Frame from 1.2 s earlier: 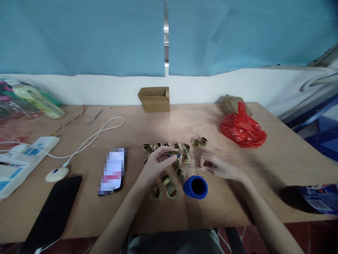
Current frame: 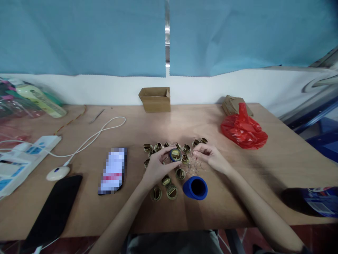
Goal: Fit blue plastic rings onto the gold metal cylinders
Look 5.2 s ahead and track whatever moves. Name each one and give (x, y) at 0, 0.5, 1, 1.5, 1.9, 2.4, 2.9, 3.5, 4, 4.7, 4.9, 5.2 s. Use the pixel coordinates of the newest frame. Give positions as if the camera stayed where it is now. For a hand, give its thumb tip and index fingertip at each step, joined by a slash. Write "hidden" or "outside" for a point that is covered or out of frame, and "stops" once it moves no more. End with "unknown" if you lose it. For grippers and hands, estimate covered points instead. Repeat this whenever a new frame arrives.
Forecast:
gold metal cylinder with blue ring: (175, 155) (177, 154) (185, 152) (185, 153) (185, 155) (186, 156) (186, 155) (187, 158) (185, 159) (185, 157) (188, 161) (186, 160)
left hand: (181, 163)/(177, 148) (183, 161)/(180, 148) (191, 162)/(186, 147) (189, 162)/(185, 147) (190, 162)/(186, 149) (188, 162)/(188, 150) (187, 162)/(189, 151) (179, 164)/(189, 155) (179, 163)/(186, 158) (183, 163)/(186, 150) (189, 167)/(190, 152) (186, 166)/(190, 152)
right hand: (193, 153)/(194, 156) (195, 148)/(196, 152) (199, 148)/(198, 156) (197, 151)/(197, 154) (193, 155)/(194, 159) (187, 162)/(192, 163) (186, 162)/(190, 162) (188, 165)/(187, 167) (188, 165)/(184, 166) (185, 163)/(189, 156) (186, 158)/(191, 155) (186, 156)/(191, 153)

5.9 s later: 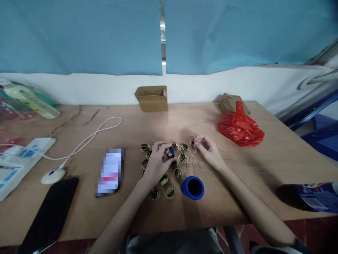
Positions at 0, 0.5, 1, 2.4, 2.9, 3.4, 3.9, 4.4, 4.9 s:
gold metal cylinder with blue ring: (170, 152) (155, 133) stops
gold metal cylinder: hidden hidden hidden (171, 155) (175, 158) (181, 158) (183, 159) (177, 155) (177, 158)
blue plastic ring: hidden hidden hidden (194, 185) (180, 156) (184, 158) (186, 160) (178, 155) (177, 157)
left hand: (173, 157)/(172, 145) (160, 133)/(150, 128) (167, 141)/(163, 138) (175, 159)/(174, 151) (182, 165)/(179, 154) (180, 162)/(178, 151) (185, 165)/(182, 157) (177, 158)/(175, 152) (177, 156)/(176, 154)
right hand: (194, 142)/(195, 142) (190, 148)/(190, 149) (190, 148)/(190, 149) (199, 203)/(183, 180) (180, 162)/(175, 150) (178, 161)/(173, 148) (181, 157)/(179, 152) (183, 159)/(182, 149) (181, 159)/(178, 152)

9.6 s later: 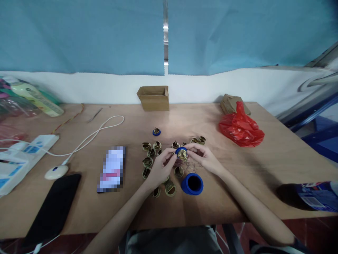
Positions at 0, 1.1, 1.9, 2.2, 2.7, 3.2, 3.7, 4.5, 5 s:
gold metal cylinder: (182, 155) (179, 155) (180, 157) (178, 155) (171, 153) (174, 154) (176, 152) (172, 149) (170, 148)
blue plastic ring: (181, 152) (178, 157) (181, 158) (180, 157) (171, 152) (174, 153) (176, 151) (172, 151) (170, 149)
left hand: (179, 155)/(180, 153) (180, 159)/(175, 158) (178, 156)/(175, 162) (179, 157)/(176, 154) (168, 148)/(170, 147) (173, 147)/(174, 146) (174, 146)/(176, 145) (170, 147)/(170, 143) (168, 146)/(173, 141)
right hand: (186, 152)/(182, 149) (184, 157)/(182, 154) (183, 161)/(183, 161) (183, 158)/(182, 157) (189, 147)/(189, 150) (185, 151)/(185, 154) (187, 148)/(186, 151) (184, 154)/(182, 151) (187, 151)/(184, 150)

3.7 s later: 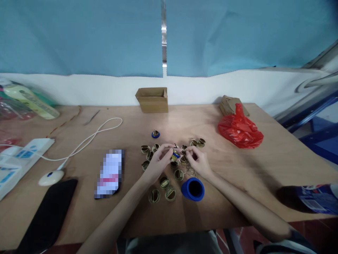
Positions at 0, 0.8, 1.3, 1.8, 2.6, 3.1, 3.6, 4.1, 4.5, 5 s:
right hand: (187, 151)/(185, 154) (183, 157)/(181, 154) (186, 154)/(184, 153) (189, 157)/(190, 157) (190, 155)/(193, 159) (189, 160)/(191, 158) (189, 157)/(193, 159) (189, 164)/(192, 160) (189, 163)/(191, 161) (187, 163)/(189, 162)

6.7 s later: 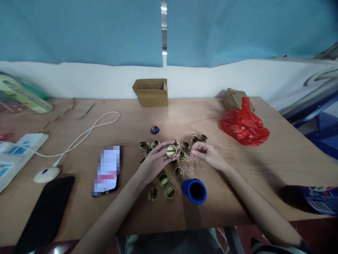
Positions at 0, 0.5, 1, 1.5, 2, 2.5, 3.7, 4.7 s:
gold metal cylinder: (171, 150) (174, 153) (176, 156) (177, 157) (177, 156) (177, 156) (180, 157) (180, 158)
blue plastic ring: (171, 152) (173, 153) (176, 156) (177, 156) (176, 155) (177, 156) (179, 157) (179, 158)
thin wire ring: (190, 155) (191, 153) (186, 157) (187, 154) (185, 151) (184, 156) (185, 158) (184, 159)
left hand: (168, 149)/(173, 143) (172, 155)/(175, 145) (179, 162)/(179, 152) (179, 162)/(180, 153) (179, 160)/(180, 152) (179, 160)/(180, 151) (179, 158)/(181, 150) (182, 165)/(181, 155)
right hand: (191, 152)/(193, 153) (194, 152)/(194, 153) (192, 152)/(192, 158) (191, 152)/(194, 158) (191, 153)/(186, 146) (190, 157)/(189, 158) (187, 157)/(188, 161) (183, 167)/(188, 163)

